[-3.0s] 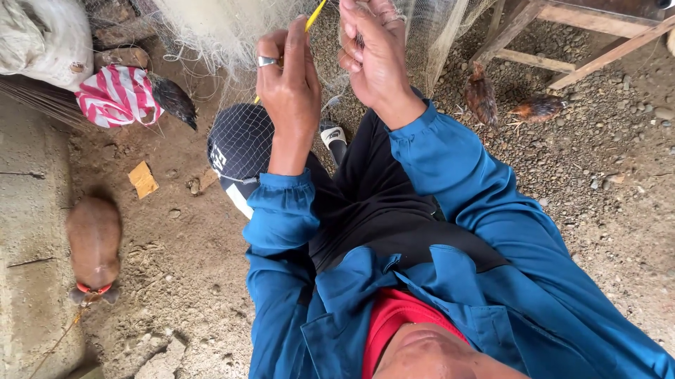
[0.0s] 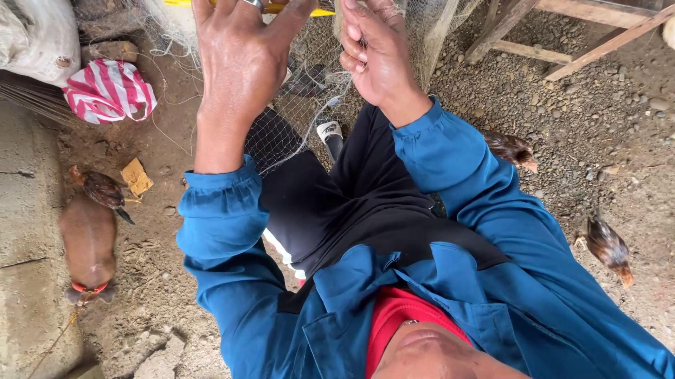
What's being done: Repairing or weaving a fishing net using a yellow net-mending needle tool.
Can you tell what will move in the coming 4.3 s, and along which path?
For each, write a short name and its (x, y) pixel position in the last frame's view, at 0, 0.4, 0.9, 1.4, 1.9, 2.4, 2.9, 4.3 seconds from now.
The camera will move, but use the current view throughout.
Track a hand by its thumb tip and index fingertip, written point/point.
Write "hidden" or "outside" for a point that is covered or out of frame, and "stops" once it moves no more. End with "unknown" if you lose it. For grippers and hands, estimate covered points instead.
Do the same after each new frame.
yellow net-mending needle: (251, 6) (249, 12) (277, 35) (368, 85) (389, 201) (402, 206) (407, 204) outside
white mesh fishing net: (314, 74) (314, 73) (319, 77) (308, 65) (307, 69) (311, 72) (308, 78) (301, 28)
left hand: (280, 1)/outside (286, 9)/(307, 3) (327, 33)/(332, 31) (399, 131)/(399, 137) (413, 198)/(416, 205) (422, 208)/(424, 206) (421, 203)/(429, 201) outside
right hand: (350, 7)/(353, 15) (348, 6)/(352, 18) (347, 3)/(348, 9) (347, 7)/(347, 10) (349, 2)/(350, 11) (352, 11)/(353, 18) (341, 32)/(339, 31) outside

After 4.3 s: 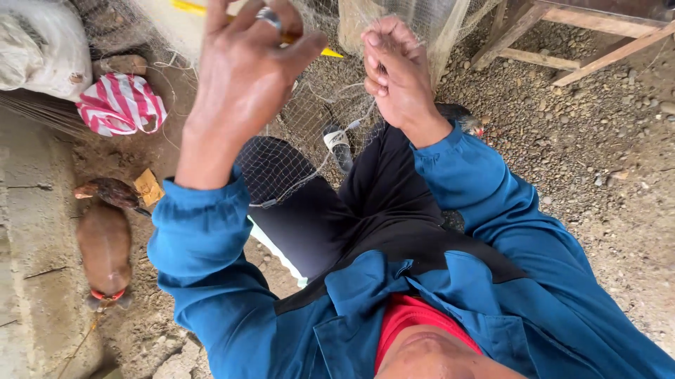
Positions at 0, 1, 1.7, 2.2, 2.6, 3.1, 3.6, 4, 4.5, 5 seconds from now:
yellow net-mending needle: (257, 29) (320, 47) (394, 219) (282, 239) (292, 189) (526, 179) (526, 194) (357, 233) (292, 253) (281, 250)
white mesh fishing net: (322, 93) (333, 101) (325, 85) (325, 83) (321, 83) (319, 90) (310, 98) (314, 97) (313, 94) (310, 93)
left hand: (313, 40)/(324, 35) (353, 56)/(372, 60) (397, 215)/(409, 221) (257, 253)/(255, 262) (274, 183)/(268, 176) (534, 185)/(565, 171) (534, 200)/(567, 184) (364, 234)/(369, 225) (286, 268)/(270, 267) (278, 261)/(257, 264)
right hand: (372, 41)/(372, 42) (368, 53)/(365, 51) (374, 41)/(377, 45) (367, 46)/(369, 45) (356, 48)/(358, 47) (355, 59)/(357, 56) (348, 70)/(348, 60) (354, 75)/(350, 58) (345, 77)/(334, 44) (335, 73)/(331, 29)

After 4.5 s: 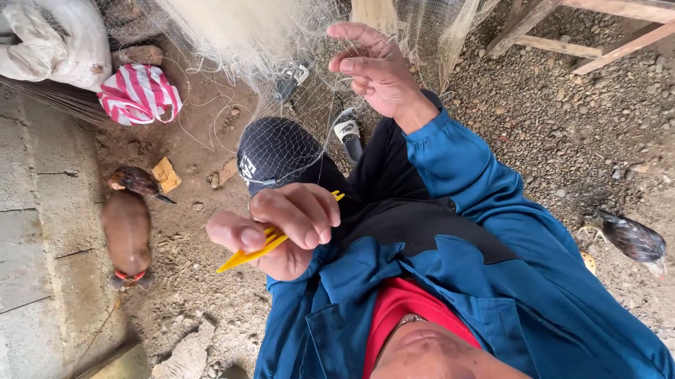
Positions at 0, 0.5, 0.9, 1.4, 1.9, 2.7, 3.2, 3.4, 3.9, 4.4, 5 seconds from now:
yellow net-mending needle: (278, 234) (267, 230) (275, 98) (279, 84) (303, 85) (320, 71) (317, 73) (338, 59) (277, 62) (268, 70) (257, 80)
white mesh fishing net: (311, 82) (308, 81) (315, 90) (316, 92) (323, 103) (320, 38) (315, 30) (273, 44) (326, 100) (313, 91) (312, 97)
left hand: (271, 248)/(257, 246) (265, 241)/(244, 243) (287, 88)/(289, 70) (292, 77)/(302, 65) (314, 84)/(317, 74) (347, 61)/(338, 55) (340, 59)/(338, 55) (355, 41)/(366, 45) (309, 57)/(337, 45) (146, 43)/(87, 29) (285, 66)/(298, 62)
right hand: (341, 65)/(332, 32) (332, 60)/(328, 16) (336, 63)/(346, 1) (334, 73)/(345, 1) (332, 86)/(336, 12) (322, 71)/(339, 7) (321, 79)/(344, 8) (326, 63)/outside (345, 66)/(336, 15) (344, 64)/(346, 4) (335, 67)/(334, 13)

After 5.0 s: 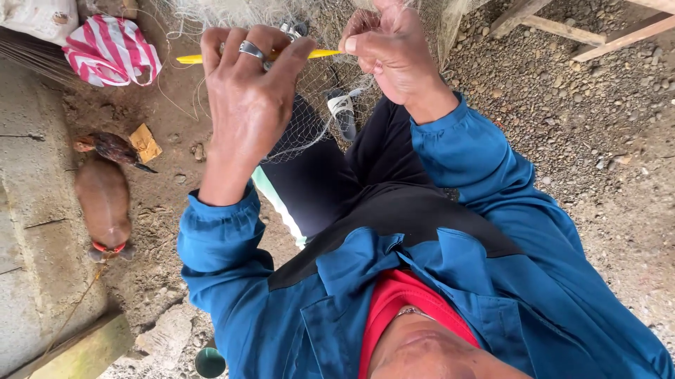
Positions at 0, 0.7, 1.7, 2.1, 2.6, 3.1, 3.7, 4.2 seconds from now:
yellow net-mending needle: (260, 56) (272, 51) (286, 219) (341, 167) (345, 176) (340, 176) (347, 186) (334, 182)
white mesh fishing net: (316, 76) (320, 73) (306, 64) (301, 73) (299, 70) (291, 71) stops
left hand: (293, 41)/(308, 38) (299, 46)/(317, 44) (294, 214)/(300, 202) (356, 166)/(349, 132) (367, 180)/(370, 138) (362, 180)/(367, 146) (368, 187)/(371, 148) (355, 183)/(357, 150)
right hand: (345, 44)/outside (340, 47)/outside (332, 58)/outside (326, 71)/(317, 2) (328, 67)/outside (329, 82)/(308, 19) (324, 78)/(321, 3) (342, 71)/outside

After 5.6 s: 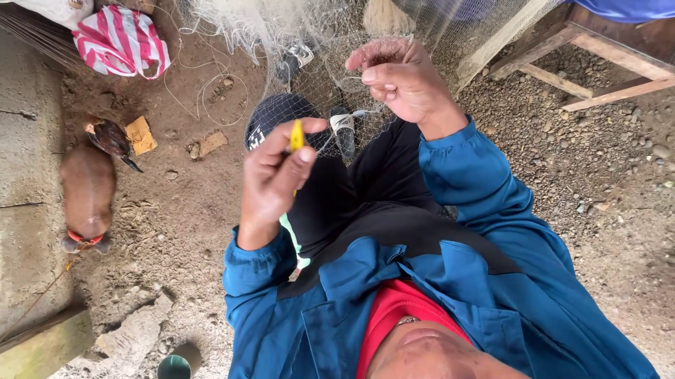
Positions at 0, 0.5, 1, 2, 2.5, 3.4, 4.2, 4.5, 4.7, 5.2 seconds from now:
yellow net-mending needle: (296, 154) (372, 178) (359, 183) (414, 189) (459, 153) (341, 88) (343, 87) (343, 88) (341, 88) (354, 87)
white mesh fishing net: (322, 68) (324, 75) (326, 72) (331, 76) (334, 77) (342, 53) (344, 50) stops
left hand: (314, 150)/(321, 126) (395, 179)/(400, 143) (386, 182)/(389, 148) (424, 194)/(442, 163) (467, 155)/(492, 126) (364, 76)/(362, 61) (364, 77)/(363, 62) (361, 79)/(364, 67) (360, 79)/(361, 69) (371, 84)/(374, 74)
right hand: (360, 77)/(352, 67) (355, 83)/(355, 85) (363, 79)/(362, 77) (387, 64)/(384, 66) (386, 79)/(392, 68) (399, 47)/(391, 49) (404, 45)/(393, 47) (401, 44)/(391, 49) (402, 46)/(391, 52) (396, 53)/(383, 65)

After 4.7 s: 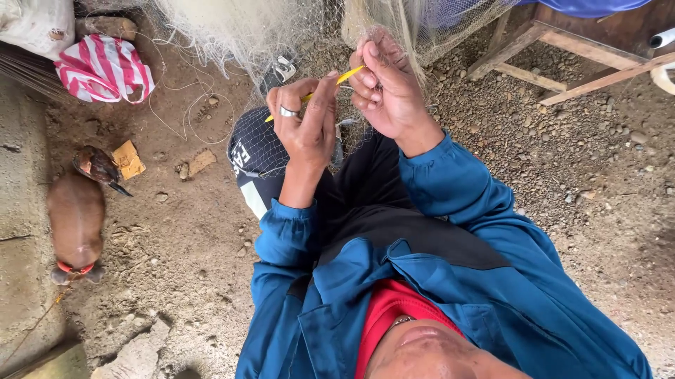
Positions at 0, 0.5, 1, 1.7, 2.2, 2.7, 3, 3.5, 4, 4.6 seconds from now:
yellow net-mending needle: (314, 94) (326, 91) (338, 186) (269, 137) (191, 138) (130, 92) (174, 91) (547, 178) (538, 177) (497, 137)
white mesh fishing net: (314, 58) (319, 57) (317, 68) (320, 73) (316, 73) (314, 74) (314, 74) (302, 80) stops
left hand: (332, 84)/(331, 74) (342, 88)/(343, 78) (341, 201)/(341, 201) (254, 146)/(245, 138) (176, 151)/(159, 138) (100, 107)/(94, 85) (166, 96)/(165, 73) (551, 186)/(565, 167) (549, 195)/(576, 177) (520, 140)/(535, 125)
right hand: (369, 50)/(360, 57) (365, 57)/(353, 70) (367, 55)/(363, 56) (378, 42)/(371, 38) (380, 38)/(372, 38) (370, 48)/(364, 39) (348, 69)/(345, 55) (338, 73)/(340, 73) (343, 73)/(345, 71) (365, 52)/(360, 47)

